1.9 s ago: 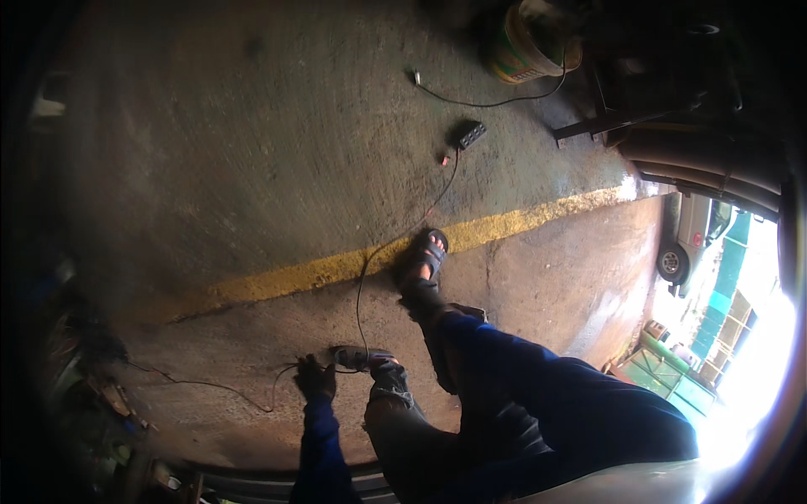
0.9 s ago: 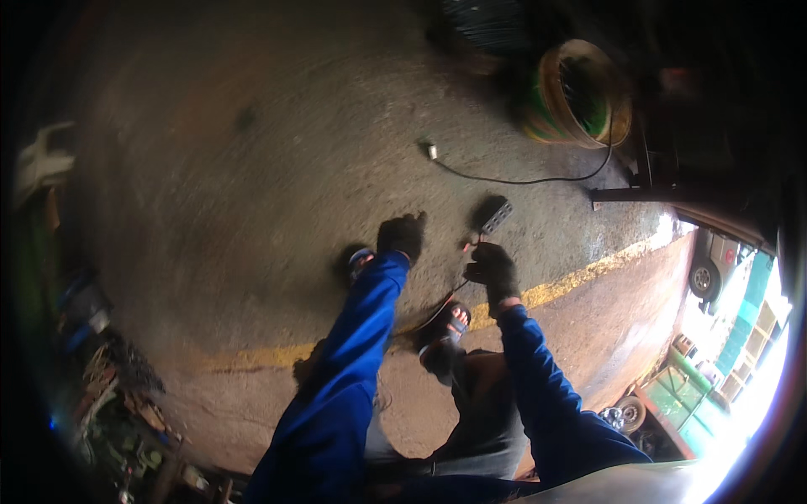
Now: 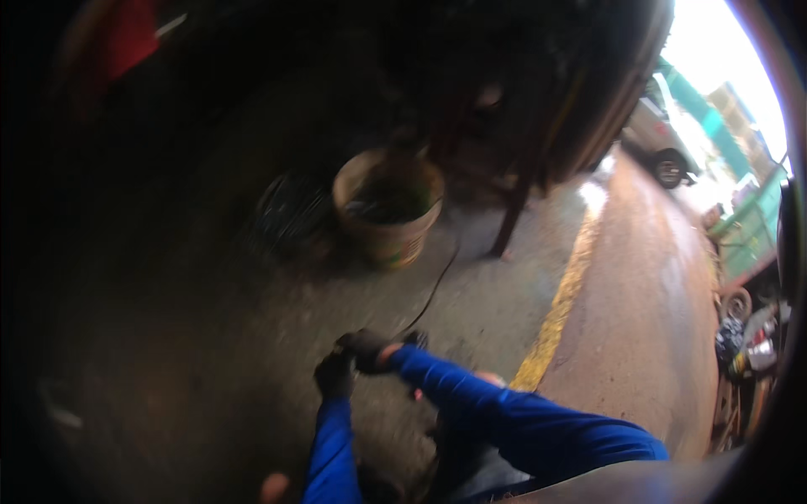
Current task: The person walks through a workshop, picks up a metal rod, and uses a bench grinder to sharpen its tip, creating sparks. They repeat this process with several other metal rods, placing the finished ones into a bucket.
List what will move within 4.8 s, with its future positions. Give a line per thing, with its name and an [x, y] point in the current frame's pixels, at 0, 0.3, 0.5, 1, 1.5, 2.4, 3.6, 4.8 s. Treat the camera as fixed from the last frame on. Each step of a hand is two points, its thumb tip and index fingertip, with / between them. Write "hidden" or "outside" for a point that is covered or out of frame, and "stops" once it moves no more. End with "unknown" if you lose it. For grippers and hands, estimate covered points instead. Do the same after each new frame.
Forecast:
black power strip: [416, 340] [416, 340] [416, 340] [416, 340] [429, 344] [426, 350] [431, 348] [462, 350]
white plug on a black cord: [339, 346] [330, 332] [346, 332] [414, 317] [430, 328] [432, 329] [432, 330] [467, 335]
left hand: [344, 363]/[339, 357] [333, 347]/[314, 340] [337, 339]/[338, 333] [401, 357]/[395, 362] [448, 391]/[448, 392] [429, 396]/[429, 399] [429, 395]/[429, 400] [445, 396]/[434, 395]
right hand: [348, 365]/[333, 344] [341, 353]/[333, 327] [358, 345]/[346, 337] [415, 326]/[425, 319] [428, 331]/[437, 324] [427, 332]/[439, 325] [429, 330]/[435, 328] [475, 325]/[479, 323]

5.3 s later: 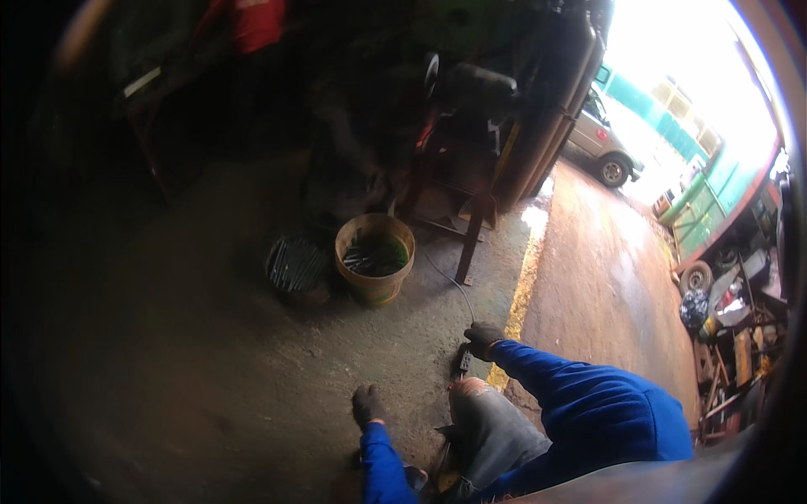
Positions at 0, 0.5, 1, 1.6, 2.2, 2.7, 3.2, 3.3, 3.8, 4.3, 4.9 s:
yellow and green bucket of metal rods: [375, 256] [375, 256] [375, 256] [375, 256] [375, 256] [375, 256] [375, 256] [375, 256] [384, 258] [388, 305] [425, 374]
left hand: [371, 389]/[361, 390] outside [339, 472]/[337, 464] unknown
right hand: [468, 345]/[472, 336] [573, 396]/[582, 396] [492, 374]/[493, 364] unknown

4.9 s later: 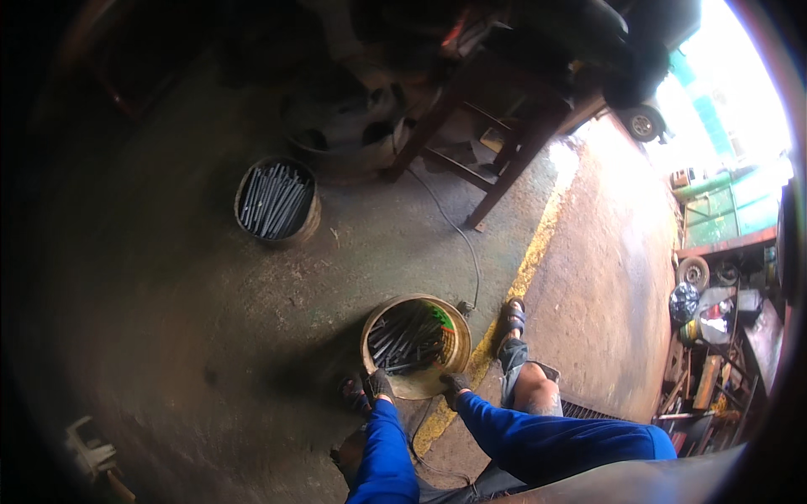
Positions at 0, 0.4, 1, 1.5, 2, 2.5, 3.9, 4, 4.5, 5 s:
yellow and green bucket of metal rods: [415, 346] [422, 356] [524, 311] [543, 226] stops
left hand: [372, 371]/[372, 376] [394, 393]/[393, 394] [470, 347]/[467, 349] [504, 254]/[503, 248] [541, 252]/[529, 245] [630, 328]/[625, 324] [715, 252]/[708, 253] [713, 250]/[706, 250] [560, 412]/[547, 419] [547, 464]/[539, 472]
right hand: [431, 381]/[431, 374] [442, 371]/[442, 365] [525, 349]/[520, 352] [534, 265]/[530, 265] [562, 359]/[556, 362] [644, 339]/[632, 331] [697, 199]/[689, 187] [692, 193]/[684, 180] [617, 276]/[609, 274] [607, 272]/[599, 268]

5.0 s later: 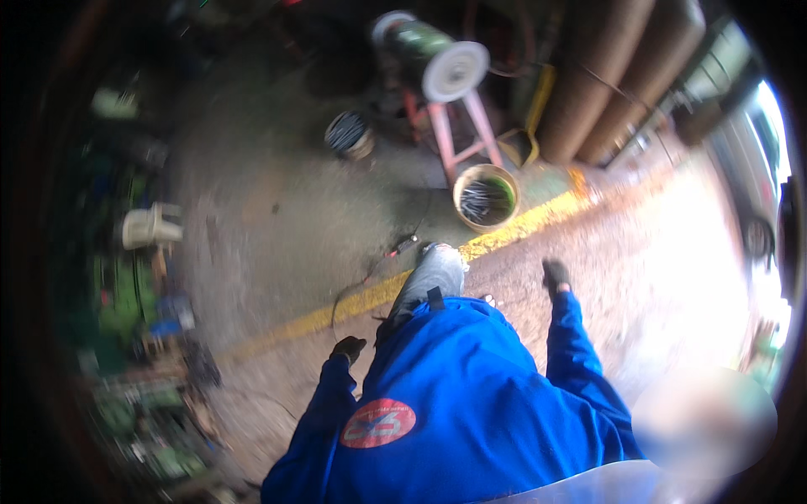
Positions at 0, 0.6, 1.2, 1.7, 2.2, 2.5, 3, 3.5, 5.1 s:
bunch of ribbed metal rods: hidden hidden hidden hidden hidden [489, 197] [484, 193] [490, 182] [267, 274]
left hand: [364, 343]/[360, 349] [469, 224]/[462, 217] [486, 206]/[488, 192] [496, 207]/[497, 194] [496, 208]/[493, 194] [498, 202]/[494, 200] [487, 190]/[490, 185] [482, 169]/[502, 170] [257, 264]/[263, 251]
right hand: [543, 276]/[540, 269] [506, 420]/[512, 422] [448, 426]/[446, 428] [459, 419]/[453, 421] [470, 413]/[465, 413] [477, 413]/[473, 413] [511, 395]/[508, 396] [533, 216]/[521, 214] [426, 204]/[430, 206]

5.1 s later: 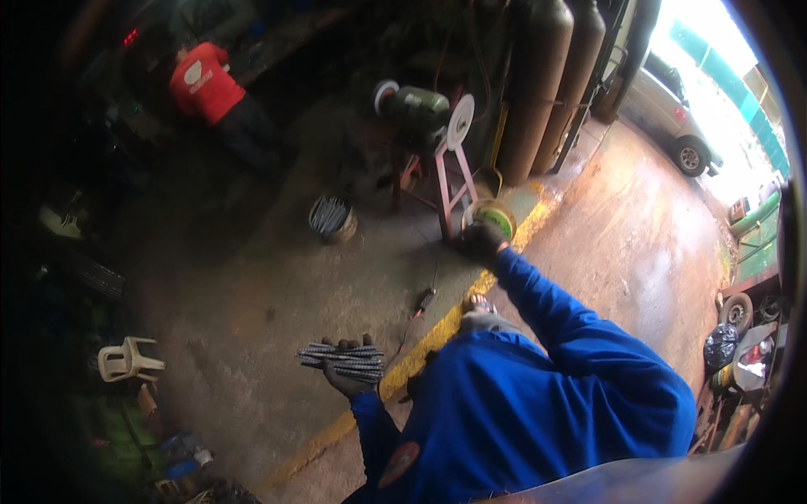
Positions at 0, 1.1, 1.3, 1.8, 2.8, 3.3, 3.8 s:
bunch of ribbed metal rods: [342, 360] [356, 385] [355, 376] [343, 362] [303, 436] [298, 404] [291, 405]
single metal rod: hidden [523, 235] [519, 231] [536, 246] [492, 297] [505, 293] [508, 286]
left hand: [326, 354]/[328, 337] [333, 397]/[329, 375] [333, 385]/[328, 366] [322, 374]/[323, 353] [299, 426]/[289, 432] [295, 395]/[282, 402] [273, 412]/[280, 409]
right hand: [466, 237]/[467, 239] [533, 249]/[535, 249] [528, 242]/[529, 244] [547, 258]/[548, 256] [504, 314]/[507, 312] [511, 308]/[515, 311] [511, 291]/[514, 297]

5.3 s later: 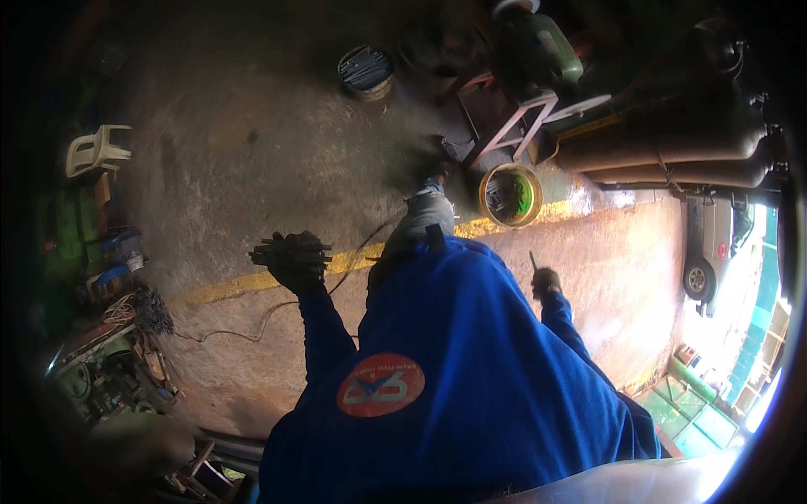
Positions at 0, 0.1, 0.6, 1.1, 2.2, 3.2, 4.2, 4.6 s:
bunch of ribbed metal rods: [291, 256] [289, 256] [297, 252] [262, 234] [294, 181] [291, 197] [284, 191] [285, 201]
single metal rod: [533, 263] [534, 252] [541, 262] [511, 270] [508, 316] [514, 296] [492, 304] [496, 302]
left hand: [272, 247]/[277, 240] [271, 249]/[276, 239] [277, 245]/[281, 233] [241, 230]/[236, 216] [275, 168]/[290, 153] [276, 180]/[289, 167] [262, 175]/[272, 157] [267, 182]/[285, 173]
right hand: [531, 274]/[529, 280] [536, 262]/[532, 265] [537, 272]/[534, 277] [511, 278]/[508, 289] [498, 323]/[494, 329] [507, 306]/[504, 312] [485, 314]/[481, 320] [489, 313]/[486, 321]

